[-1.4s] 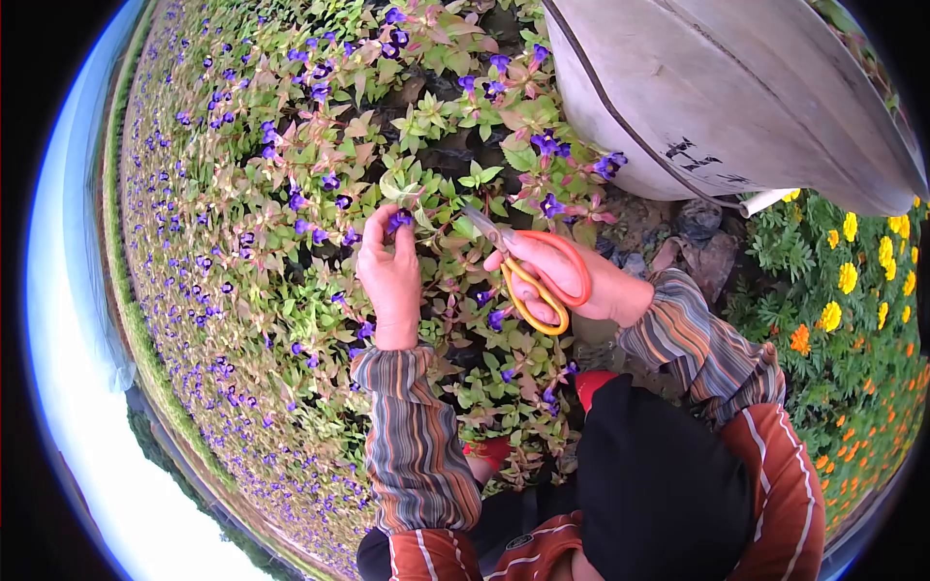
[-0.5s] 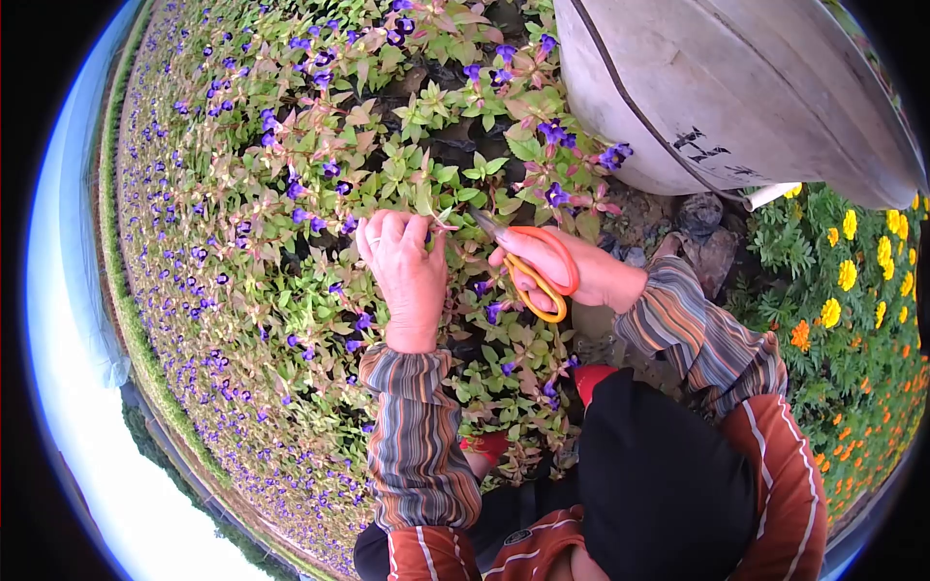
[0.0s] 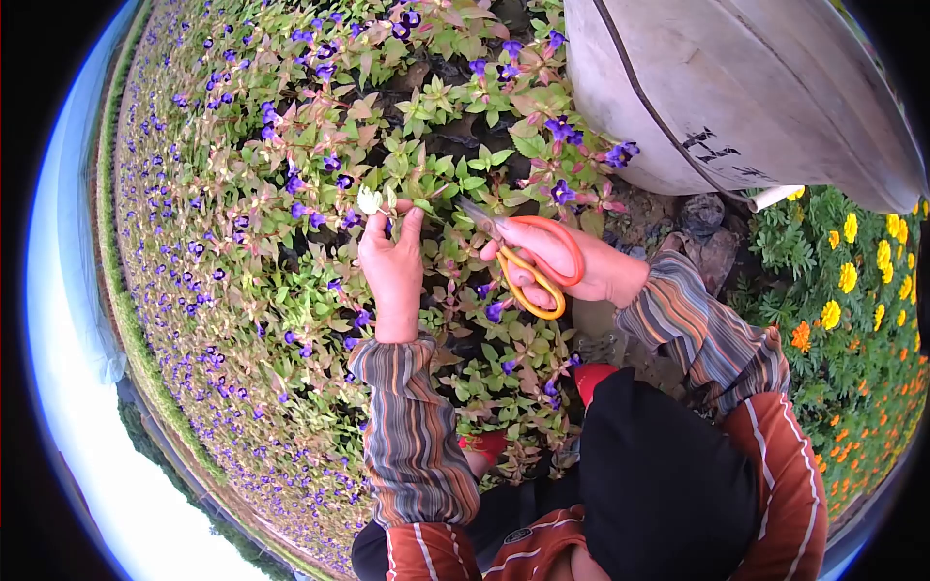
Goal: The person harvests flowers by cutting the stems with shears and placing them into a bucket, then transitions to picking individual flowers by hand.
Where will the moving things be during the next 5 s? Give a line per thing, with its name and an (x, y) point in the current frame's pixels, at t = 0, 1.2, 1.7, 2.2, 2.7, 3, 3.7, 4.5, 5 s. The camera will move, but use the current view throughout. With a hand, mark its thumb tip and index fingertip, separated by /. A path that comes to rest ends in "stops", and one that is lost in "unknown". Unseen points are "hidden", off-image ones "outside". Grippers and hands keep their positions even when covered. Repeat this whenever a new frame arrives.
orange and yellow handled shears: (520, 253) (695, 296) (634, 290) (628, 274) (618, 280) (611, 271) (651, 282) (608, 251) (612, 250)
leafy bunch of purple flower cuttings: (381, 202) hidden (495, 201) (503, 203) (488, 216) (500, 217) (556, 164) (479, 187) (507, 165)
left hand: (417, 211)/(408, 209) (604, 240)/(565, 171) (518, 200)/(507, 188) (532, 208)/(521, 197) (487, 192)/(488, 186) (496, 195)/(499, 185) (575, 186)/(558, 149) (499, 191)/(492, 176) (536, 176)/(528, 159)
right hand: (506, 220)/(496, 262) (712, 280)/(666, 291) (642, 273)/(607, 294) (631, 252)/(603, 275) (621, 254)/(591, 285) (611, 241)/(582, 273) (661, 251)/(619, 277) (606, 213)/(578, 247) (609, 218)/(582, 248)

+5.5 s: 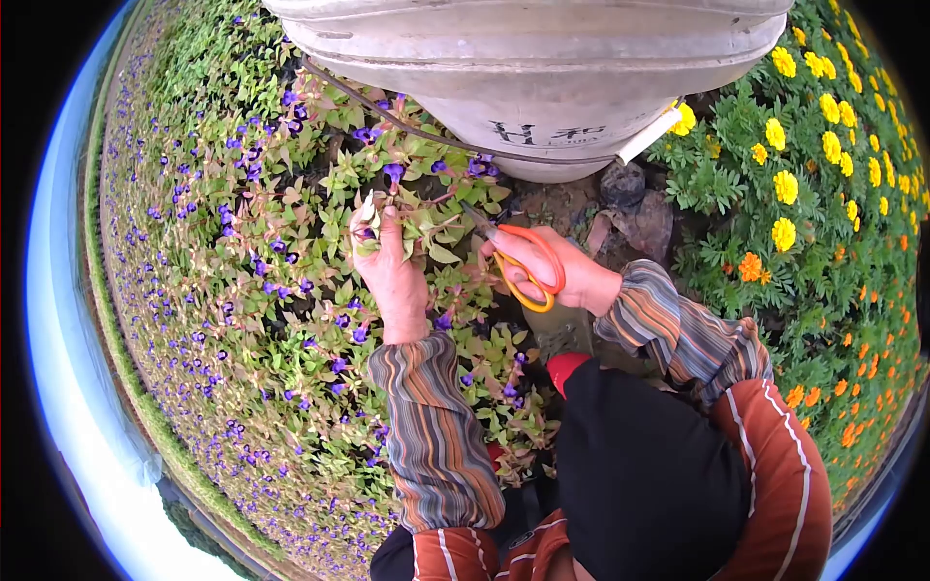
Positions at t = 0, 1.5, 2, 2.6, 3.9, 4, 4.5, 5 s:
orange and yellow handled shears: (511, 253) (511, 246) (513, 246) (517, 244) (471, 237) (468, 238) (478, 234) (471, 220)
leafy bunch of purple flower cuttings: (373, 222) (394, 209) (393, 211) (402, 196) (391, 172) (379, 178) (361, 197) (359, 194)
left hand: (389, 209)/(386, 200) (412, 212)/(407, 203) (413, 215)/(407, 206) (423, 197)/(415, 189) (419, 174)/(397, 154) (402, 174)/(394, 163) (382, 188)/(375, 180) (381, 184)/(376, 175)
right hand: (498, 231)/(488, 261) (499, 213)/(490, 253) (500, 213)/(488, 250) (506, 209)/(489, 247) (439, 223)/(447, 234) (441, 224)/(446, 239) (464, 203)/(454, 239) (451, 190)/(449, 224)

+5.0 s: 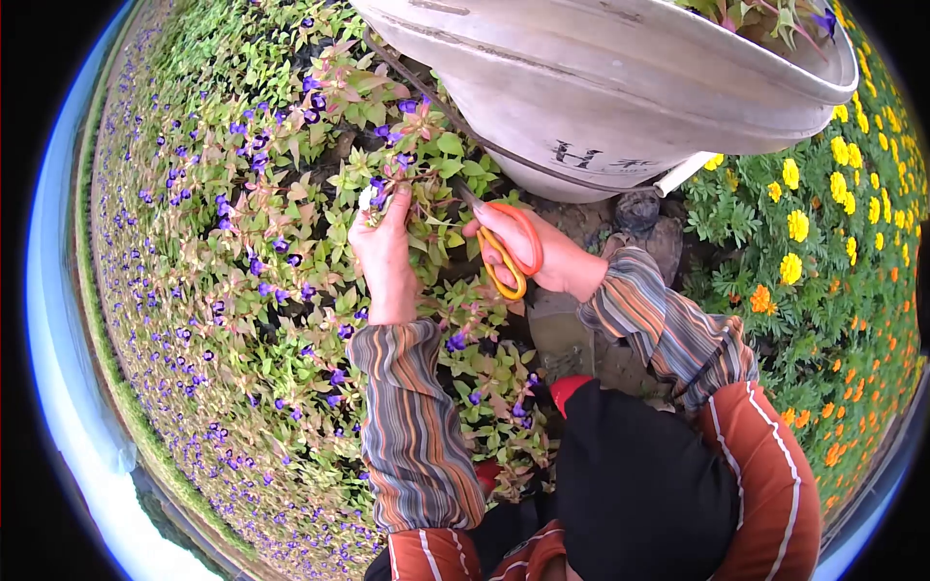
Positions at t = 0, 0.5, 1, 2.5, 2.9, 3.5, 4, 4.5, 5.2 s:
orange and yellow handled shears: (497, 237) (514, 246) (518, 244) (501, 213) (502, 207) (509, 218) (516, 225) (497, 218) (523, 252)
leafy bunch of purple flower cuttings: (378, 198) (369, 203) (386, 211) (361, 185) (419, 90) (422, 96) (406, 157) (386, 185) (149, 179)
left hand: (403, 189)/(397, 179) (393, 196)/(386, 189) (405, 208)/(396, 192) (384, 188)/(385, 182) (436, 92)/(444, 94) (450, 79)/(457, 81) (423, 120)/(442, 126) (389, 133)/(411, 141) (90, 222)/(108, 162)
right hand: (481, 204)/(471, 238) (500, 216)/(486, 249) (502, 212)/(489, 248) (503, 170)/(468, 202) (495, 164)/(469, 195) (499, 179)/(478, 210) (507, 189)/(483, 215) (488, 177)/(463, 211) (517, 223)/(491, 248)

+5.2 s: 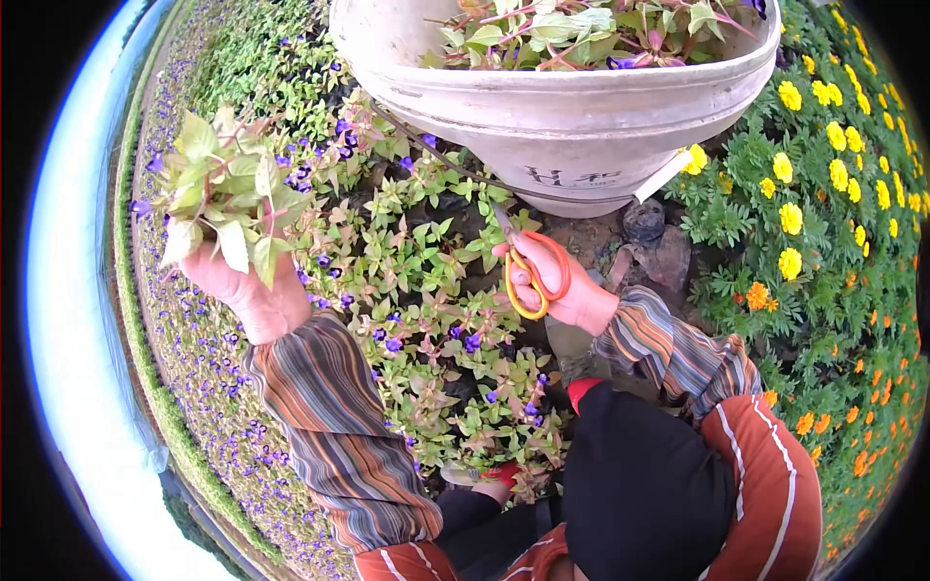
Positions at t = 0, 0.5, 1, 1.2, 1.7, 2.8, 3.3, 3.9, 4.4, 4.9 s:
orange and yellow handled shears: (526, 260) (510, 295) (456, 238) (437, 204) (410, 193) (409, 176) (409, 174) (413, 174) (409, 172) (413, 190)
leafy bunch of purple flower cuttings: (225, 192) (344, 75) outside outside outside hidden hidden hidden hidden hidden
small bunch of purple flower stems: hidden hidden hidden (378, 105) (364, 134) (365, 144) (363, 142) (360, 141) (361, 141) (351, 146)
right hand: (519, 234)/(500, 257) (502, 275)/(485, 294) (449, 210)/(425, 240) (431, 171)/(411, 203) (401, 165)/(388, 193) (398, 151)/(389, 176) (397, 147)/(390, 173) (401, 150)/(395, 172) (396, 148)/(393, 172) (400, 166)/(393, 194)

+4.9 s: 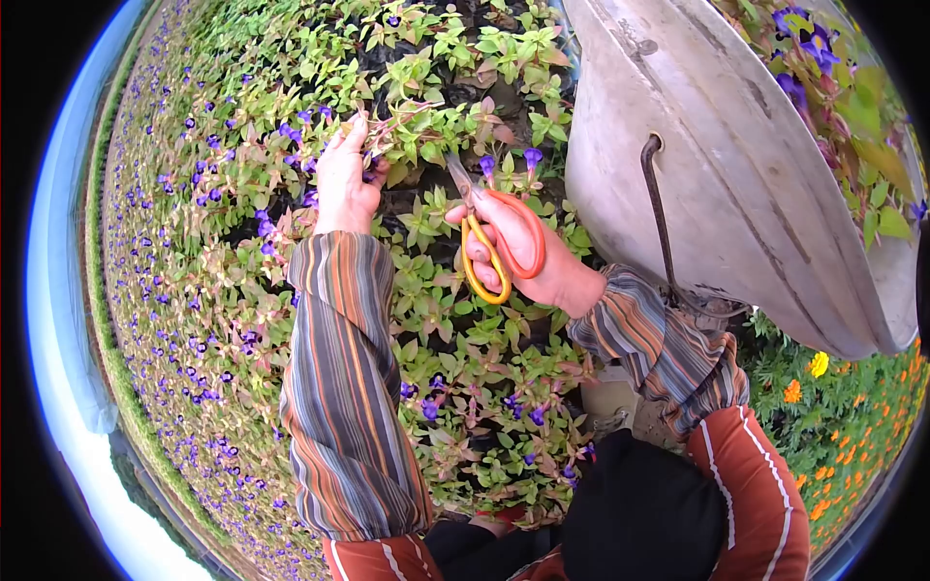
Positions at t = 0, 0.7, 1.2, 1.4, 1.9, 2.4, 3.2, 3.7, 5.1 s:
orange and yellow handled shears: (491, 229) (463, 207) (466, 203) (465, 207) (471, 209) (485, 207) (484, 247) (408, 304) (397, 297)
small bunch of purple flower stems: (385, 131) (409, 95) (409, 95) (385, 99) (340, 143) (390, 117) (320, 224) (320, 253) (335, 261)
left hand: (361, 116)/(361, 115) (373, 90)/(375, 89) (365, 95)/(368, 94) (345, 101)/(347, 102) (293, 125)/(293, 132) (395, 125)/(388, 128) (313, 191)/(312, 185) (307, 264)/(305, 252) (308, 276)/(310, 273)
right hand: (480, 193)/(457, 225) (456, 166)/(433, 203) (454, 165)/(431, 197) (452, 166)/(428, 199) (466, 167)/(429, 199) (482, 167)/(453, 205) (478, 208)/(452, 240) (382, 275)/(380, 307) (372, 271)/(382, 302)

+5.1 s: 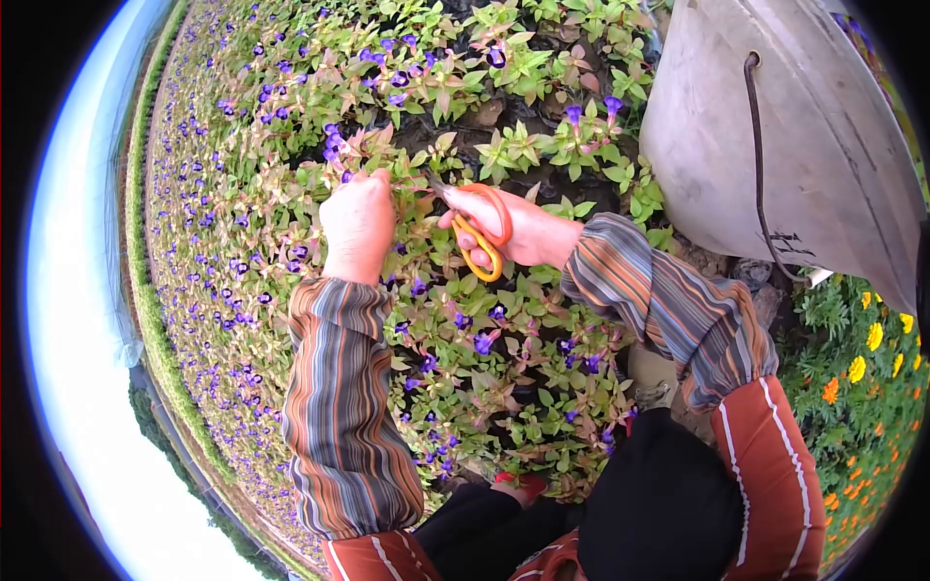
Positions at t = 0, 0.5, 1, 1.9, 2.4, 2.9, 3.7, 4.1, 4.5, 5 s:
orange and yellow handled shears: (468, 221) (486, 214) (495, 251) (536, 279) (593, 384) (600, 398) (589, 385) (604, 143) (607, 101) (623, 96)
small bunch of purple flower stems: (401, 189) (400, 189) (421, 221) (338, 171) hidden hidden hidden hidden hidden hidden
left hand: (375, 192)/(377, 190) (385, 190)/(382, 186) (400, 231)/(399, 224) (339, 190)/(326, 171) unknown
right hand: (448, 189)/(450, 225) (472, 182)/(463, 214) (476, 217)/(475, 252) (523, 251)/(504, 275) (582, 369)/(562, 384) (595, 388)/(569, 392) (577, 370)/(559, 369) (609, 94)/(572, 118) (624, 66)/(588, 76) (628, 66)/(585, 67)

